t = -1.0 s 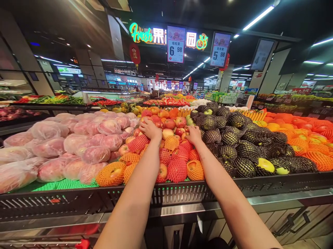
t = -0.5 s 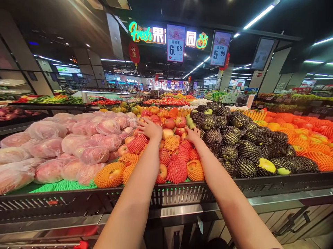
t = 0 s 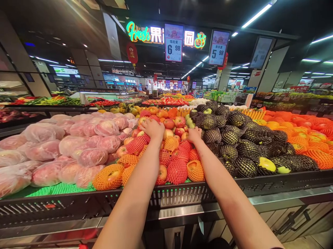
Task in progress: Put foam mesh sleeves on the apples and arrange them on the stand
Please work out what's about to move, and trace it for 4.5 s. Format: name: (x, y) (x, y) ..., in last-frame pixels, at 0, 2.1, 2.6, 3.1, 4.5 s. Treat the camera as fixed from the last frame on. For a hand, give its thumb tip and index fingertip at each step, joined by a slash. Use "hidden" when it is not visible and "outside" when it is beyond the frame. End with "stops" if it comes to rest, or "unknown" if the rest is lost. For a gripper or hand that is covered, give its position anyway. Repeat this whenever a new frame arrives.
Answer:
red-yellow apple: hidden (196, 124) (192, 125) (188, 126) (182, 128)
red foam mesh sleeve: hidden hidden hidden (30, 170) (177, 122)
left hand: (159, 123)/(154, 122) outside unknown
right hand: (183, 140)/(187, 134) (202, 120)/(198, 120) (197, 118)/(194, 119) (185, 123)/(187, 122) (176, 137)/(181, 120)

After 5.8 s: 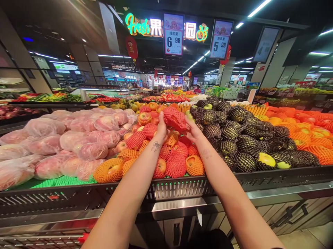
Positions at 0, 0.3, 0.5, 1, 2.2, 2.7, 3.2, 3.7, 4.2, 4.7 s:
red-yellow apple: (177, 121) (180, 122) (181, 123) (183, 125) (177, 123) (191, 116) (178, 127) (180, 122) (186, 117) (185, 127)
red foam mesh sleeve: (175, 118) (180, 120) (181, 121) (183, 124) (177, 122) (191, 115) (178, 126) (179, 121) (186, 117) (185, 126)
left hand: (162, 110)/(172, 114) (169, 111)/(179, 115) (173, 113)/(181, 118) (176, 115)/(182, 119) (169, 111)/(168, 120) (185, 120)/(182, 121) (176, 115)/(173, 120) (173, 112)/(172, 118) (180, 118)/(177, 116) (174, 117)/(177, 120)
right hand: (184, 116)/(179, 120) (187, 114)/(188, 119) (189, 114)/(190, 117) unknown

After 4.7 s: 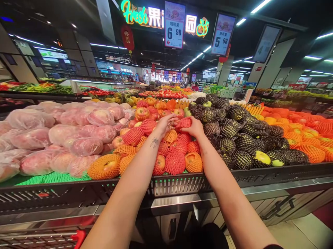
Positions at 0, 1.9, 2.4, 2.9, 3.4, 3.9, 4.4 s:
red foam mesh sleeve: hidden hidden (33, 176) (138, 135) (176, 119) (178, 117) (181, 118)
right hand: (181, 130)/(186, 120) (180, 126)/(182, 124) (181, 124)/(183, 124) (179, 119)/(178, 112) (176, 128)/(175, 114) (179, 125)/(178, 123) (190, 118)/(188, 117)

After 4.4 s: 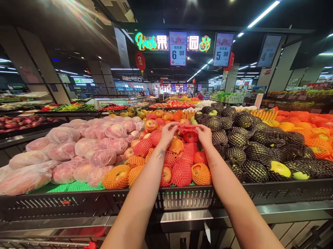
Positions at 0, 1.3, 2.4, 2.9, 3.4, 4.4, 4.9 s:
red foam mesh sleeve: (186, 129) (182, 139) (191, 141) (190, 142) (178, 123) (177, 125) (182, 131)
red apple: hidden hidden (191, 143) (190, 143) (179, 124) (177, 125) (182, 130)
right hand: (195, 128)/(193, 127) (186, 130)/(185, 127) (189, 126)/(190, 125) unknown

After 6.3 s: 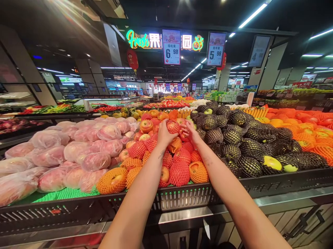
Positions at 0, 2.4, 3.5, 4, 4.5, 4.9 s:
red apple: (173, 127) (172, 134) stops
orange foam mesh sleeve: hidden outside (178, 132) (179, 149) (177, 150) (181, 145)
left hand: (177, 135)/(170, 120) outside (170, 126)/(169, 121) (166, 138)/(161, 137) (168, 146)/(163, 135) (169, 142)/(159, 132)
right hand: (185, 122)/(184, 122) (181, 127)/(184, 129) (183, 127)/(186, 128) (172, 146)/(176, 134) (170, 151)/(175, 138) (175, 140)/(179, 135)

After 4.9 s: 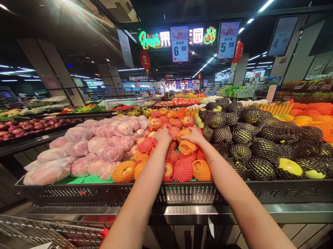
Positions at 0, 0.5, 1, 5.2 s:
orange foam mesh sleeve: (187, 143) (196, 143) (206, 148) (189, 127)
red apple: hidden (183, 140) (183, 140) (188, 129)
left hand: (176, 139)/(166, 130) (176, 138)/(179, 128) unknown
right hand: (181, 138)/(185, 133) (190, 136)/(198, 130) (195, 138)/(206, 140) (192, 123)/(192, 123)

